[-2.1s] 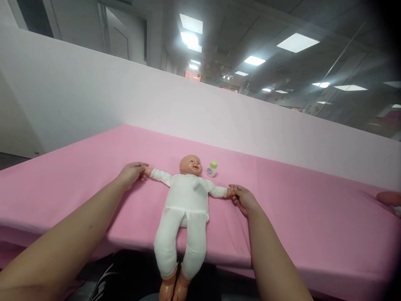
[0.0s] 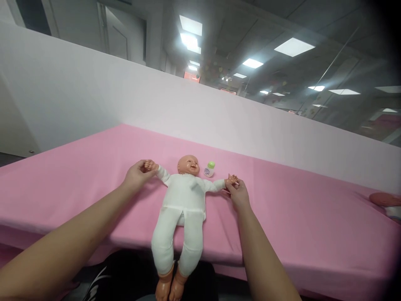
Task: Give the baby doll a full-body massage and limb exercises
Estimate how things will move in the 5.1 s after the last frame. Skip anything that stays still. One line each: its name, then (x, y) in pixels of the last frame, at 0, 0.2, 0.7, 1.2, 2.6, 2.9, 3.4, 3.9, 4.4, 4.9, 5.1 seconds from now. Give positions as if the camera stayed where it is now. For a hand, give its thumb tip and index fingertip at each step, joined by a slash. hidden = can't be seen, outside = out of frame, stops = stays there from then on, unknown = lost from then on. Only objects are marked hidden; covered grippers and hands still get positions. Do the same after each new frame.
left hand: (159, 172)/(155, 166) (167, 176)/(166, 169) (172, 191)/(182, 184) (161, 177)/(157, 176) (167, 177)/(166, 171) (157, 170)/(156, 168) (165, 170)/(164, 168) (170, 193)/(180, 185) (165, 175)/(163, 171) (160, 166)/(157, 169) (164, 170)/(162, 169)
right hand: (225, 180)/(232, 178) (223, 178)/(231, 173) (204, 195)/(197, 183) unknown

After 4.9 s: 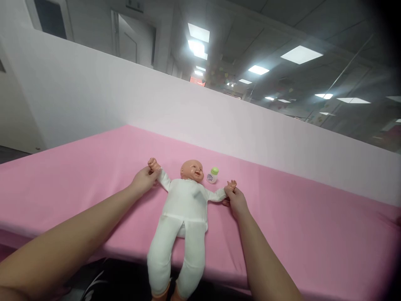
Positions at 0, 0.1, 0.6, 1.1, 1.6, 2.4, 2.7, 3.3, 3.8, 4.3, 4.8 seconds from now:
left hand: (162, 170)/(159, 173) (165, 174)/(164, 173) (172, 193)/(181, 187) (168, 182)/(169, 178) (160, 174)/(156, 174) (168, 196)/(177, 193) (171, 192)/(174, 187) (158, 175)/(154, 175) (167, 185)/(168, 180) (170, 199)/(179, 192) (173, 193)/(177, 185)
right hand: (225, 186)/(226, 183) (220, 189)/(222, 181) (201, 204)/(196, 198) (214, 197)/(214, 188) (227, 190)/(230, 183) (206, 206)/(195, 200) (209, 202)/(203, 193) (226, 192)/(228, 188) (216, 196)/(218, 184) (209, 206)/(198, 200) (211, 201)/(207, 191)

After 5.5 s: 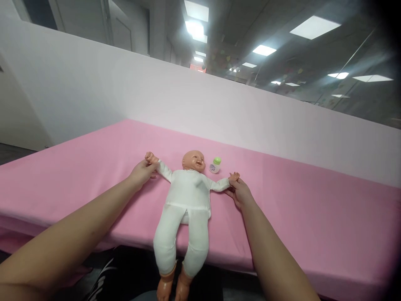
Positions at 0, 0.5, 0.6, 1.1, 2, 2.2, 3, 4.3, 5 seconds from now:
left hand: (161, 163)/(158, 164) (175, 185)/(179, 177) (174, 190)/(183, 181) (182, 190)/(185, 183) (149, 151)/(159, 161) (139, 149)/(152, 159) (181, 181)/(185, 177) (158, 157)/(164, 163) (152, 154)/(167, 160)
right hand: (229, 178)/(231, 172) (209, 193)/(205, 181) (205, 198)/(200, 187) (200, 195)/(201, 181) (237, 171)/(226, 175) (244, 171)/(229, 175) (213, 180)/(205, 175) (224, 177)/(220, 171) (241, 172)/(227, 171)

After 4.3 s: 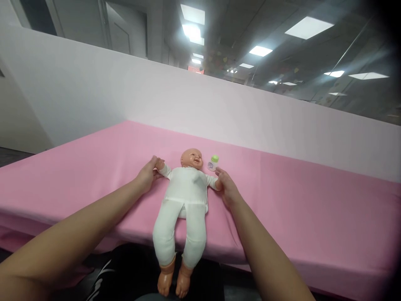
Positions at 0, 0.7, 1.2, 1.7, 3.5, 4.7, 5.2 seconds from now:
left hand: (156, 155)/(163, 161) (150, 152)/(165, 159) (167, 162)/(171, 163) (178, 176)/(182, 171) (151, 197)/(158, 192) (139, 218)/(128, 196) (175, 253)/(157, 216)
right hand: (221, 173)/(217, 168) (238, 168)/(224, 168) (223, 172)/(215, 169) (200, 187)/(199, 174) unknown

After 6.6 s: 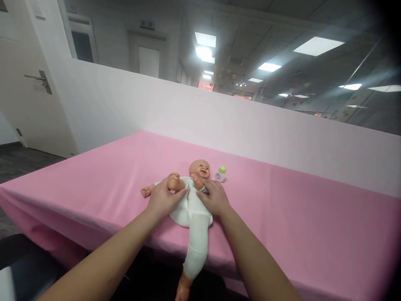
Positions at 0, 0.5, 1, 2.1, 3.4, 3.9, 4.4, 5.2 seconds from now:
left hand: (185, 189)/(178, 179) (178, 194)/(172, 186) (146, 242)/(143, 217) (153, 228)/(148, 207) (175, 203)/(172, 188) (147, 254)/(145, 232) (180, 203)/(176, 188) (159, 232)/(155, 212)
right hand: (199, 191)/(199, 180) (212, 184)/(214, 179) unknown

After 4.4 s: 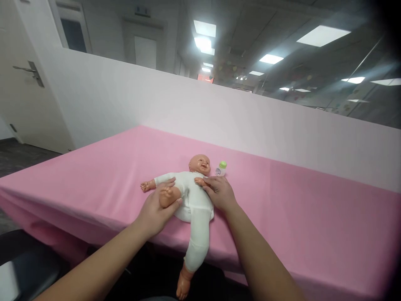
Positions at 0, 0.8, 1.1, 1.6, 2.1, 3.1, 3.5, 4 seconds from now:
left hand: (180, 199)/(176, 183) (159, 227)/(154, 207) (154, 239)/(150, 218) (183, 194)/(177, 182) (180, 193)/(176, 183) (170, 207)/(165, 189) (187, 189)/(182, 179) (164, 217)/(160, 199)

